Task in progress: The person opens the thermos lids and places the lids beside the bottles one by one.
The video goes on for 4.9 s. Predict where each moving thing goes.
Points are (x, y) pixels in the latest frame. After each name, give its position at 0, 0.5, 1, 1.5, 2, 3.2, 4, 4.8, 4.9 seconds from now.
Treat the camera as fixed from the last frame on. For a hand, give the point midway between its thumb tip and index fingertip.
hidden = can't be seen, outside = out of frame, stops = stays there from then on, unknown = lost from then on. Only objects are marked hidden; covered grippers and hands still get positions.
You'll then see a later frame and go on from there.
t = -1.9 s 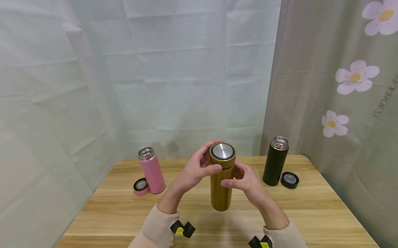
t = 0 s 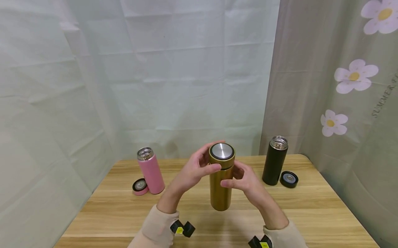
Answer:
gold thermos bottle: (221, 187) (222, 186) (221, 187) (221, 186) (221, 186) (222, 183) (223, 182) (226, 179) (226, 178)
gold thermos lid: (221, 155) (222, 154) (222, 154) (222, 154) (222, 155) (213, 143) (207, 140) (205, 141) (204, 140)
left hand: (216, 154) (216, 153) (216, 153) (217, 154) (219, 153) (208, 141) (201, 138) (199, 141) (197, 141)

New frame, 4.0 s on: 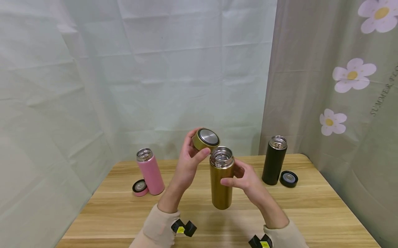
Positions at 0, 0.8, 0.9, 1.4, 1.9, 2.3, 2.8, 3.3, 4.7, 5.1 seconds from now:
gold thermos bottle: (222, 182) (225, 179) (225, 178) (227, 176) (227, 176) (224, 175) (217, 177) (205, 182) (156, 189) (151, 188)
gold thermos lid: (206, 141) (204, 141) (202, 141) (201, 143) (199, 147) (193, 156) (185, 169) (161, 188) hidden (125, 204)
left hand: (199, 138) (197, 141) (196, 141) (194, 141) (193, 146) (189, 154) (179, 168) (156, 187) unknown
right hand: (214, 171) (216, 168) (217, 167) (220, 166) (220, 165) (217, 165) (207, 166) (195, 171) (145, 179) (140, 178)

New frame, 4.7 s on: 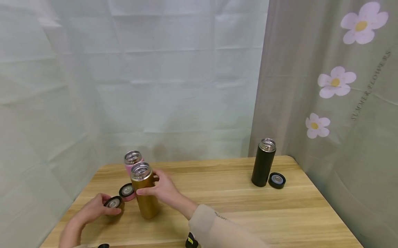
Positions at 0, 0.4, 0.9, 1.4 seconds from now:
gold thermos bottle: (146, 193) (140, 192) (134, 195) (133, 196)
right hand: (134, 183) (128, 182) (121, 185) (120, 187)

